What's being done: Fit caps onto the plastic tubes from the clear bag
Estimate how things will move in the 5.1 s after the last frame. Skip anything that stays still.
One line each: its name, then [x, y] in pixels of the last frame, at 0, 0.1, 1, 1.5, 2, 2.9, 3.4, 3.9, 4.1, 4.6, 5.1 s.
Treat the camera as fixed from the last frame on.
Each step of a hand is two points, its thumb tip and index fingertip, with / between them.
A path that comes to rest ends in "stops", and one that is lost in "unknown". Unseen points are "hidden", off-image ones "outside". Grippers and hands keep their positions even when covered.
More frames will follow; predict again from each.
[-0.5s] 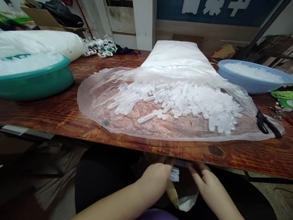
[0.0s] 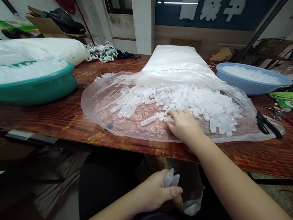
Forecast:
bunch of clear plastic tubes: [171, 179] [167, 176] [160, 166] [158, 167] [157, 172] [159, 176] [165, 177] [172, 195] [173, 199] [174, 174] [170, 178]
clear plastic tube: hidden hidden [176, 173] [176, 172] [175, 175] [176, 173] [181, 173] [188, 181] [188, 182] [184, 166] hidden
small translucent plastic cap: hidden [166, 120] [176, 152] [184, 178] [185, 181] [184, 175] [190, 169] [199, 176] [198, 177] [191, 164] hidden
left hand: [184, 190]/[178, 187] [179, 181]/[173, 188] [175, 162]/[173, 179] [176, 167]/[172, 169] [174, 169]/[171, 170] [174, 170]/[171, 171] [182, 177]/[181, 177] [185, 189]/[187, 183] [184, 190]/[185, 182] [182, 173]/[184, 171] [181, 178]/[173, 188]
right hand: [169, 122]/[169, 118] [167, 121]/[166, 118] [191, 192]/[182, 184] [192, 191]/[183, 180] [184, 182]/[180, 176] [184, 175]/[181, 171] [189, 180]/[191, 168] [195, 179]/[200, 174] [195, 179]/[199, 176] [206, 183]/[205, 176] [195, 116]/[198, 114]

